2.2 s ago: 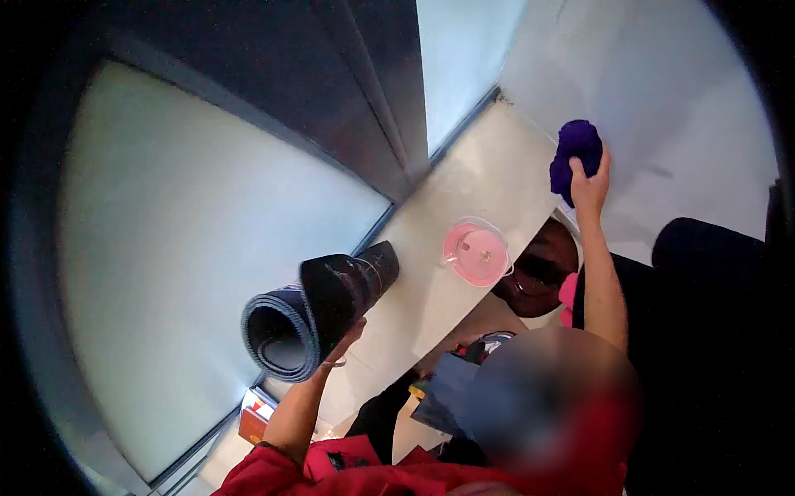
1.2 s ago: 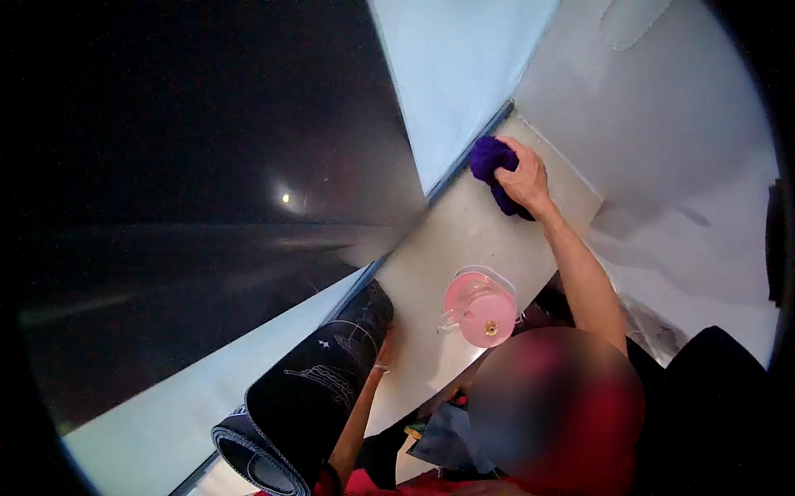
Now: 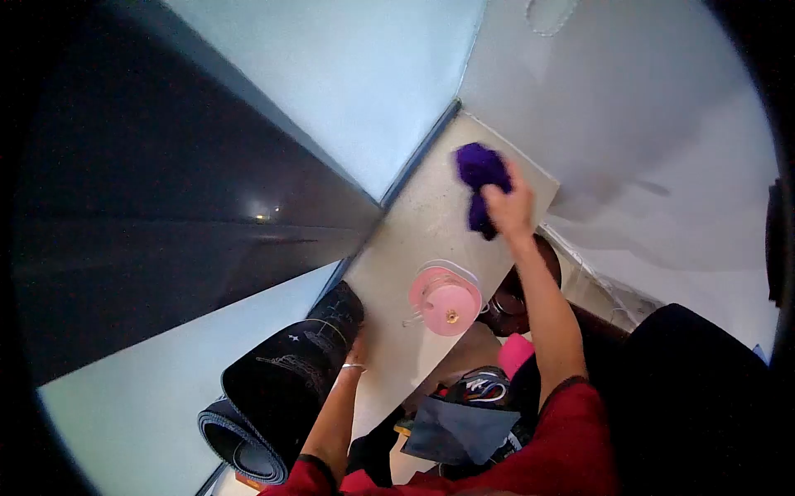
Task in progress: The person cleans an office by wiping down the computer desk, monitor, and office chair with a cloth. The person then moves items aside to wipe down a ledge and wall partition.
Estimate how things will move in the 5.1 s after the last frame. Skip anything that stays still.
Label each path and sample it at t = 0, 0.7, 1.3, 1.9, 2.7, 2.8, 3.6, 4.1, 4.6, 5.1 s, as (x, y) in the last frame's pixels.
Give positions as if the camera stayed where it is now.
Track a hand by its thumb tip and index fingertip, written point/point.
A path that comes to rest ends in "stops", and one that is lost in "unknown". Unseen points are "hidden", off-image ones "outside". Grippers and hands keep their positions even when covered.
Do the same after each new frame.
purple cleaning cloth: (482, 180) (457, 152) (501, 19) hidden (460, 132) (444, 150) (458, 122) (410, 63) (495, 165) (490, 209)
rolled black mat: hidden hidden hidden (312, 357) (298, 384) (296, 375) (291, 378) (293, 370) (292, 372) (266, 357)
right hand: (489, 183)/(497, 159) (459, 150)/(464, 126) (484, 46)/(518, 7) unknown

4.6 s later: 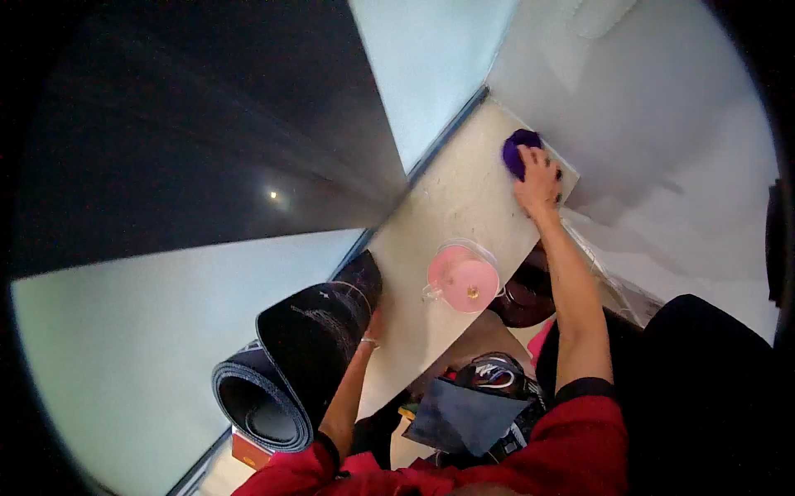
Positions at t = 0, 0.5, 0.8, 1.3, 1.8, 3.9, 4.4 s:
purple cleaning cloth: (524, 156) (517, 198) (519, 197) (513, 205) (492, 236) (484, 145) (483, 124)
rolled black mat: (304, 350) (286, 331) (285, 329) (285, 329) (285, 329) (296, 338) (290, 374)
glass kettle with pink lid and base: (465, 278) (465, 278) (465, 278) (474, 282) (452, 293) (396, 339) (396, 339)
left hand: (369, 315)/(357, 299) (377, 306)/(361, 290) (427, 353)/(378, 332) (492, 302)/(479, 262) (469, 320)/(459, 286) (325, 339)/(326, 331) (338, 343)/(337, 336)
right hand: (524, 182)/(525, 151) (518, 220)/(518, 185) (517, 216)/(516, 183) (510, 227)/(510, 193) (479, 259)/(493, 227) (490, 152)/(495, 127) (479, 140)/(478, 108)

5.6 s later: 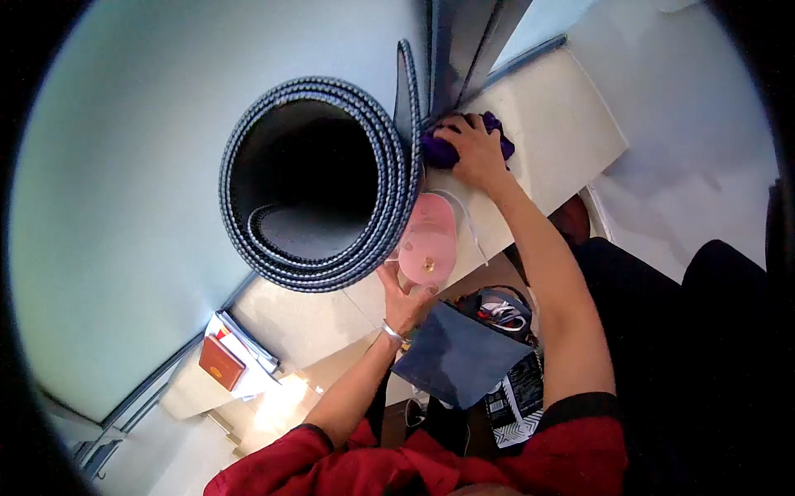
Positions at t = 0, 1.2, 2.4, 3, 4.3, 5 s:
purple cleaning cloth: (465, 140) (521, 153) (530, 177) stops
rolled black mat: (325, 186) (334, 185) (629, 41) (599, 27) (613, 32) (607, 45)
left hand: (435, 287)/(382, 247) (416, 204)/(385, 184) (624, 74)/(610, 28) (623, 60)/(609, 35) (640, 61)/(619, 12) (631, 74)/(589, 12)
right hand: (466, 162)/(443, 135) (521, 172)/(523, 142) (516, 204)/(527, 173) stops

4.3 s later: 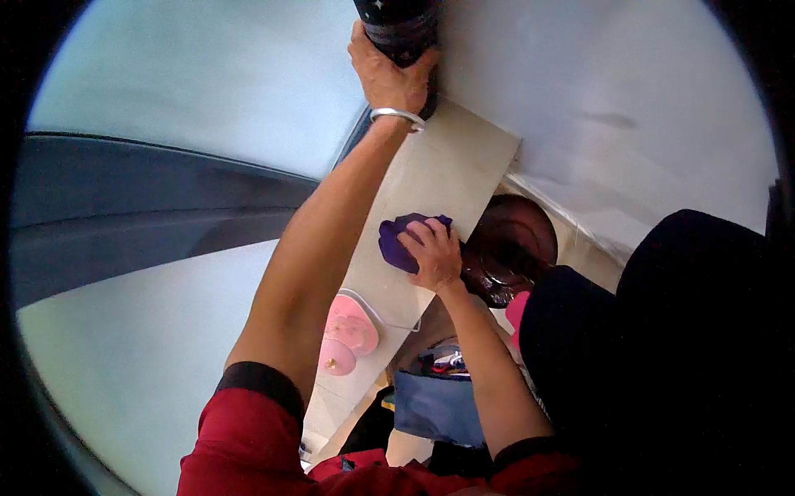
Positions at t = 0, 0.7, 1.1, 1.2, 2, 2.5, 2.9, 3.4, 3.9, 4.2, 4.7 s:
rolled black mat: (404, 35) (410, 55) (348, 94) stops
glass kettle with pink lid and base: (345, 336) (345, 336) (345, 336) (345, 336) (343, 334) (346, 349) (331, 368) (330, 371) (331, 370) (328, 374) (326, 376)
left hand: (432, 50)/(369, 21) (436, 73)/(355, 45) (264, 364)/(263, 321) (278, 386)/(271, 347) (310, 354)/(321, 336) (313, 357)/(323, 340) (287, 380)/(309, 360) (290, 386)/(312, 361) (301, 374)/(308, 361) stops
right hand: (410, 272)/(402, 236) (412, 268)/(402, 236) (412, 264)/(401, 236) (412, 262)/(401, 236) (349, 315)/(356, 289) (342, 341)/(353, 313) (326, 358)/(334, 332) (327, 361)/(334, 335) (325, 361)/(331, 334) (323, 370)/(325, 342) (335, 351)/(337, 321)

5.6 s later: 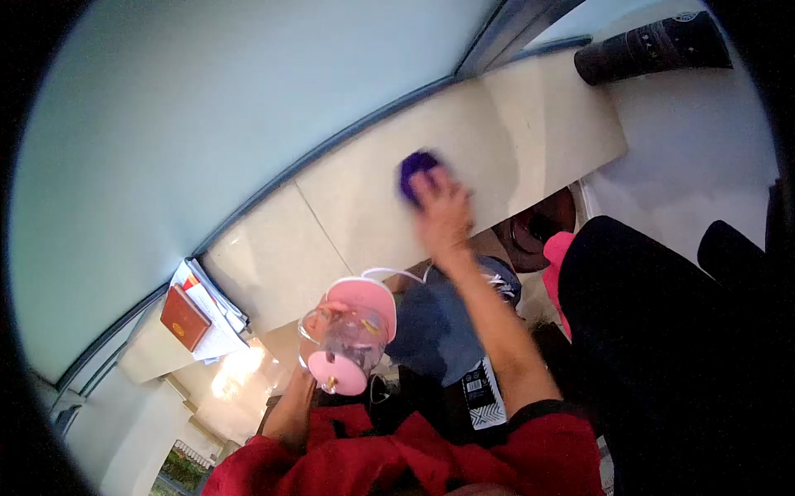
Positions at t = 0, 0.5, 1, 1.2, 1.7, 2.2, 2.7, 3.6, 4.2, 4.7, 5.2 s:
purple cleaning cloth: (425, 181) (508, 111) (335, 233) (527, 126) (414, 195) (425, 165) (497, 101) (423, 174) (423, 174) (423, 174) (408, 165)
glass kettle with pink lid and base: (350, 335) (338, 356) (346, 368) (350, 368) (348, 357) hidden hidden hidden hidden hidden (372, 327)
folded dark blue fabric: (437, 327) (437, 327) (437, 327) (437, 327) (437, 327) (437, 327) (437, 327) (462, 341) (594, 198) (544, 129) (544, 129)
left hand: (324, 305)/(340, 303) (319, 335)/(336, 335) (325, 349)/(341, 349) (328, 345)/(345, 348) (333, 337)/(348, 339) unknown
right hand: (422, 211)/(420, 180) (495, 106)/(511, 88) (338, 236)/(337, 201) (515, 131)/(520, 109) (422, 197)/(425, 169) (439, 179)/(430, 154) (492, 127)/(494, 99) (505, 360)/(506, 347) (683, 247)/(689, 231) (538, 146)/(556, 116) (403, 196)/(401, 146)

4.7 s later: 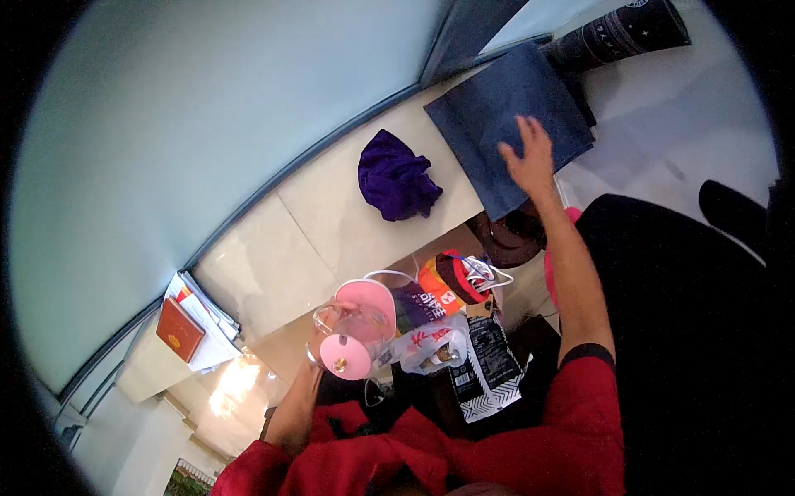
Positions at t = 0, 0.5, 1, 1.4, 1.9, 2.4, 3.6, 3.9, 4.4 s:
purple cleaning cloth: (396, 177) (385, 171) (480, 247) (465, 259) (378, 270) (380, 266) (378, 254) stops
glass kettle with pink lid and base: hidden (360, 324) (390, 231) (437, 169) (428, 167) stops
right hand: (506, 146)/(522, 117) (381, 200)/(377, 154) (475, 247)/(482, 219) (468, 261)/(478, 227) (377, 288)/(380, 255) (381, 284)/(381, 252) (387, 254)/(393, 229) stops

